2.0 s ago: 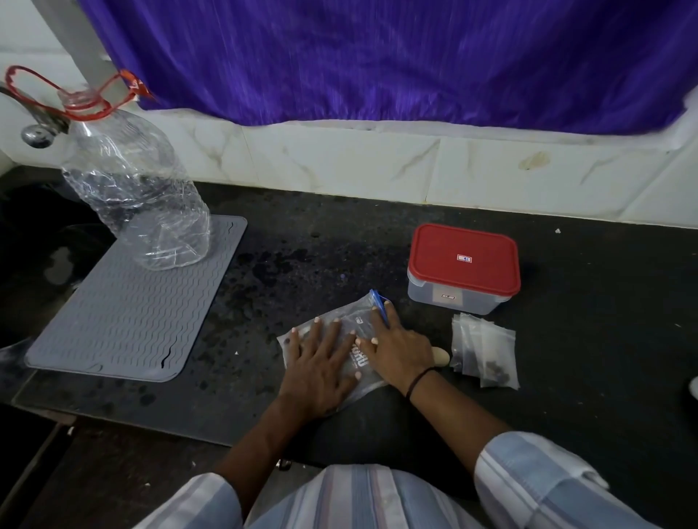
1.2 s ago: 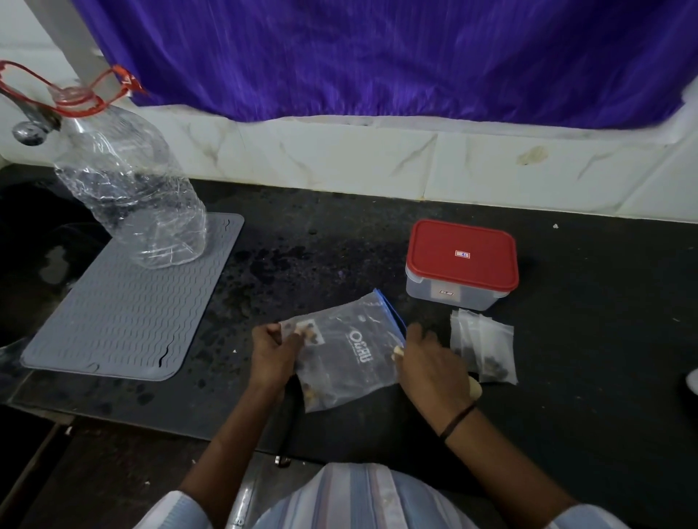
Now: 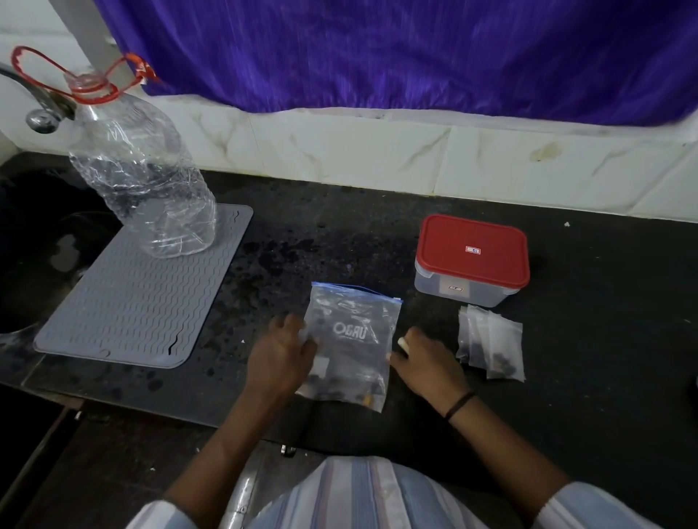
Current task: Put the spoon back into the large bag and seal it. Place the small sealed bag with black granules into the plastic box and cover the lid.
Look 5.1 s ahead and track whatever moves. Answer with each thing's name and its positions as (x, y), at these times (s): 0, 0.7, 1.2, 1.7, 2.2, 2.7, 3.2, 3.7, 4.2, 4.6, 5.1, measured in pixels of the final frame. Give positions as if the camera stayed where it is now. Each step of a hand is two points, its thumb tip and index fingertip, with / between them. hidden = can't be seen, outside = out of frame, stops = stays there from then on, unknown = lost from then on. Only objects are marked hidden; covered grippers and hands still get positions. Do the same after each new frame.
large clear zip bag with blue seal: (349, 346) (351, 351) (354, 349) (365, 352) (361, 358) stops
small wooden spoon: (404, 345) (414, 303) (422, 301) (420, 294) (408, 304) (391, 372) (378, 353) (365, 334) (372, 364) stops
left hand: (311, 344)/(297, 334) (369, 304)/(373, 300) (395, 284)/(397, 287) (347, 283)/(343, 291) (317, 291)/(316, 297) (345, 335)/(352, 319) (359, 352)/(354, 321) (353, 345)/(348, 318) (389, 319)/(398, 306) (446, 244)/(449, 242) (431, 244)/(418, 242)
right hand: (390, 349)/(407, 351) (397, 299)/(400, 303) (398, 285)/(397, 297) (412, 285)/(415, 297) (404, 309)/(411, 306) (372, 316)/(377, 317) (347, 338)/(344, 322) (355, 379)/(361, 343) (398, 335)/(398, 314) (486, 260)/(490, 249) (481, 269)/(498, 257)

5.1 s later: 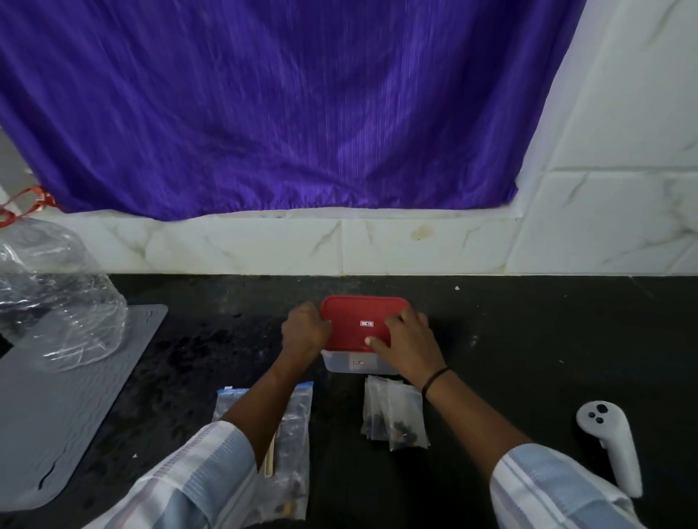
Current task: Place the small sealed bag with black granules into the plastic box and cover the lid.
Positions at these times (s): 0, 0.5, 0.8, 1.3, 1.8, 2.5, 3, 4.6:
red plastic lid: (365, 323) (368, 322) (368, 323) (373, 321) (389, 277) (463, 360) (454, 371) (461, 366)
bunch of small clear sachets: (378, 410) (378, 410) (378, 410) (378, 410) (378, 410) (378, 410) (378, 410) (395, 406)
left hand: (326, 322)/(316, 321) (316, 323)/(315, 333) (311, 325)/(316, 334) (317, 322)/(322, 335) (335, 335)/(323, 318) (410, 318)/(413, 319) (401, 345)/(408, 340) (384, 396)/(382, 401)
right hand: (368, 339)/(386, 325) (334, 356)/(343, 342) (329, 349)/(338, 347) (340, 328)/(344, 338) (397, 294)/(397, 290) (492, 322)/(489, 316) (480, 346)/(479, 336) (418, 407)/(418, 408)

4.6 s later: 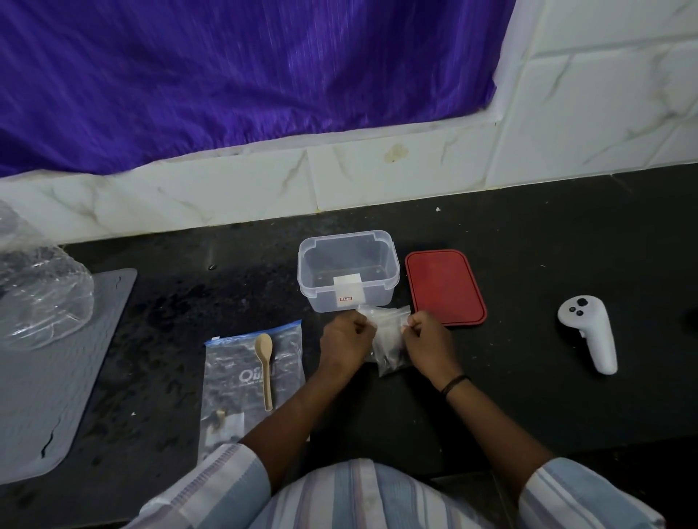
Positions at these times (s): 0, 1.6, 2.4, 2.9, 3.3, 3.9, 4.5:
bunch of small clear sachets: (384, 329) (345, 263) stops
small sachet of black granules: (392, 354) (392, 354) (392, 354) (392, 354) (380, 334) (384, 316) (366, 250)
small sachet of dark spices: hidden (358, 336) (358, 336) (358, 336) (366, 334) (351, 317) (331, 250)
left hand: (372, 322)/(371, 327) (333, 266)/(328, 257) (340, 257)/(343, 255) (347, 319)/(351, 321) (353, 338)/(357, 334) (339, 320)/(338, 318) (317, 249)/(322, 244)
right hand: (407, 328)/(407, 328) (360, 259)/(362, 259) (361, 245)/(360, 248) (385, 316)/(390, 313) (395, 336)/(396, 334) (400, 310)/(403, 306) (386, 247)/(379, 244)

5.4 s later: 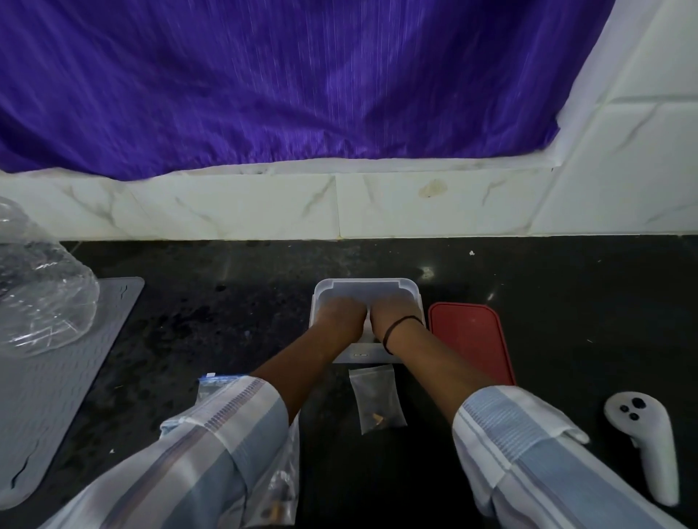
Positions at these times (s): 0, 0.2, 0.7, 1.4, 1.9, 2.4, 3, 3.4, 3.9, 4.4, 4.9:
red plastic lid: (472, 342) (472, 342) (472, 342) (472, 342) (472, 342) (472, 342) (472, 342) (467, 346) (437, 281) (371, 306) (366, 307)
small sachet of black granules: (369, 329) (383, 328) (383, 328) (383, 328) (383, 328) (383, 328) (383, 328) (383, 328) hidden hidden hidden
small sachet of tan pieces: (377, 399) (377, 399) (376, 393) (381, 350) (348, 313) (345, 323) (366, 332) (366, 332) hidden hidden hidden
left hand: (354, 323)/(350, 321) (357, 308)/(362, 303) (353, 405)/(353, 398) (345, 368)/(351, 362) (328, 332)/(326, 315) (328, 331)/(328, 319) (446, 378)/(450, 370) (464, 400)/(452, 382) (403, 277)/(436, 290) (317, 307)/(317, 308) (313, 304)/(315, 310)
right hand: (382, 313)/(382, 318) (381, 301)/(379, 304) (387, 397)/(402, 409) (397, 356)/(397, 351) (365, 321)/(369, 321) (356, 311)/(364, 308) (478, 356)/(484, 359) (483, 377)/(512, 375) (478, 330)/(472, 324) (397, 339)/(389, 332) (388, 344)/(382, 322)

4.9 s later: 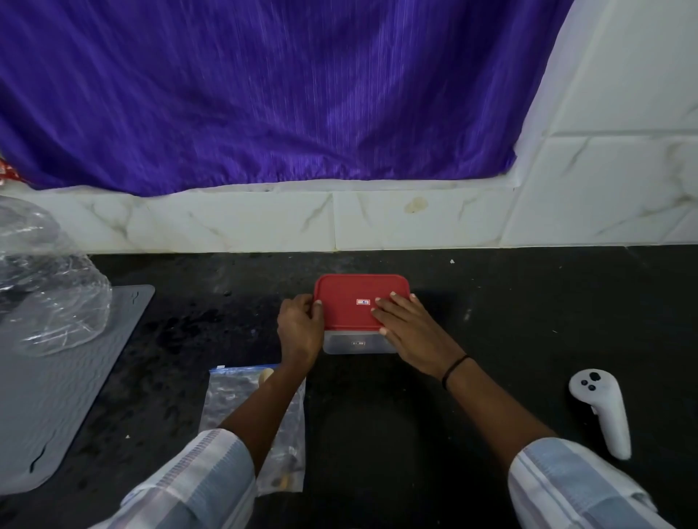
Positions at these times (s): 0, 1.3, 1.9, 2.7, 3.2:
small wooden spoon: (265, 377) (265, 377) (265, 377) (265, 377) (269, 398)
left hand: (316, 298)/(317, 304) (317, 297)/(316, 295) (319, 294)/(317, 298) (248, 378)/(253, 370) (246, 400)/(252, 393)
right hand: (382, 329)/(377, 314) (408, 287)/(401, 284) (399, 281)/(395, 284) (270, 384)/(274, 385) (261, 405)/(277, 394)

